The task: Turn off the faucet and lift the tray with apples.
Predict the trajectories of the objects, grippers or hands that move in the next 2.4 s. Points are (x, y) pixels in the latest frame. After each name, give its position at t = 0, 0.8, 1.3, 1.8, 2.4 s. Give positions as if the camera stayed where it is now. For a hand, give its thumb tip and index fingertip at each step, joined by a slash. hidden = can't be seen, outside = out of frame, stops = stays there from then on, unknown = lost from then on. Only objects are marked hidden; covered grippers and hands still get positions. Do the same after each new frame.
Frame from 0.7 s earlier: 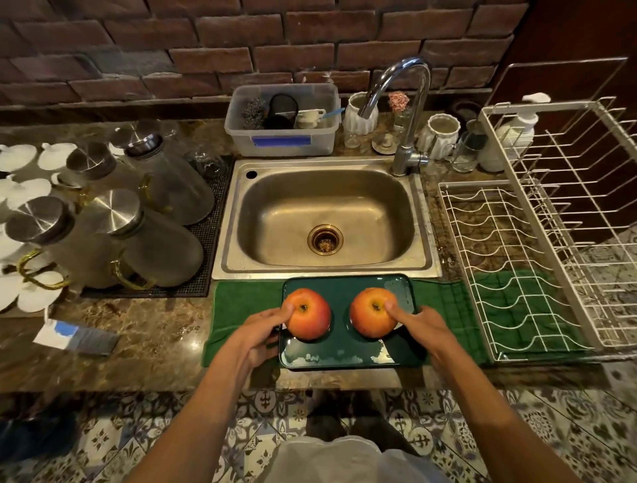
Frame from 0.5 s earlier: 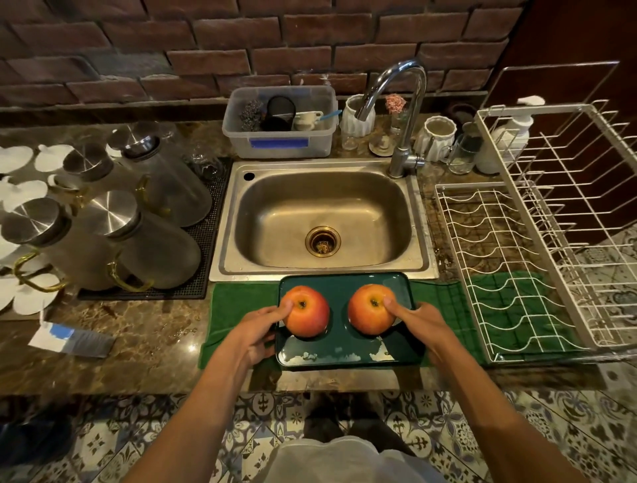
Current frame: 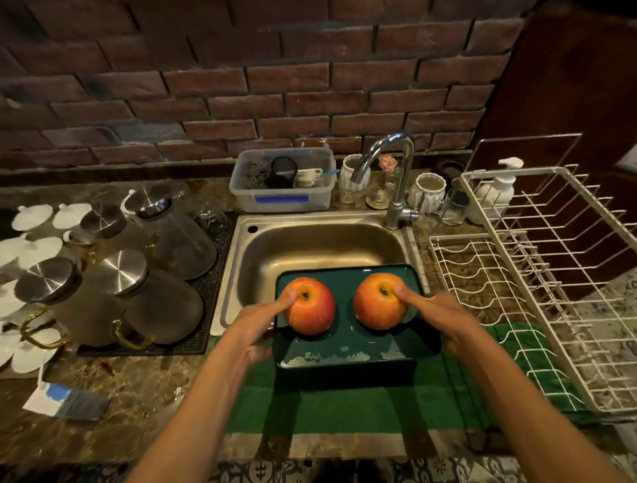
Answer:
dark green tray: (351, 317) (445, 201) (578, 189) (585, 204) (571, 212)
red apple: (308, 305) (389, 179) (515, 166) (525, 185) (515, 192)
red-yellow apple: (380, 301) (477, 171) (614, 155) (615, 174) (599, 186)
left hand: (299, 293)/(294, 307) (384, 157)/(361, 193) (536, 138)/(472, 179) (545, 160)/(485, 198) (526, 167)/(475, 199)
right hand: (391, 287)/(406, 309) (513, 130)/(511, 159) outside/(636, 149) outside outside/(629, 181)

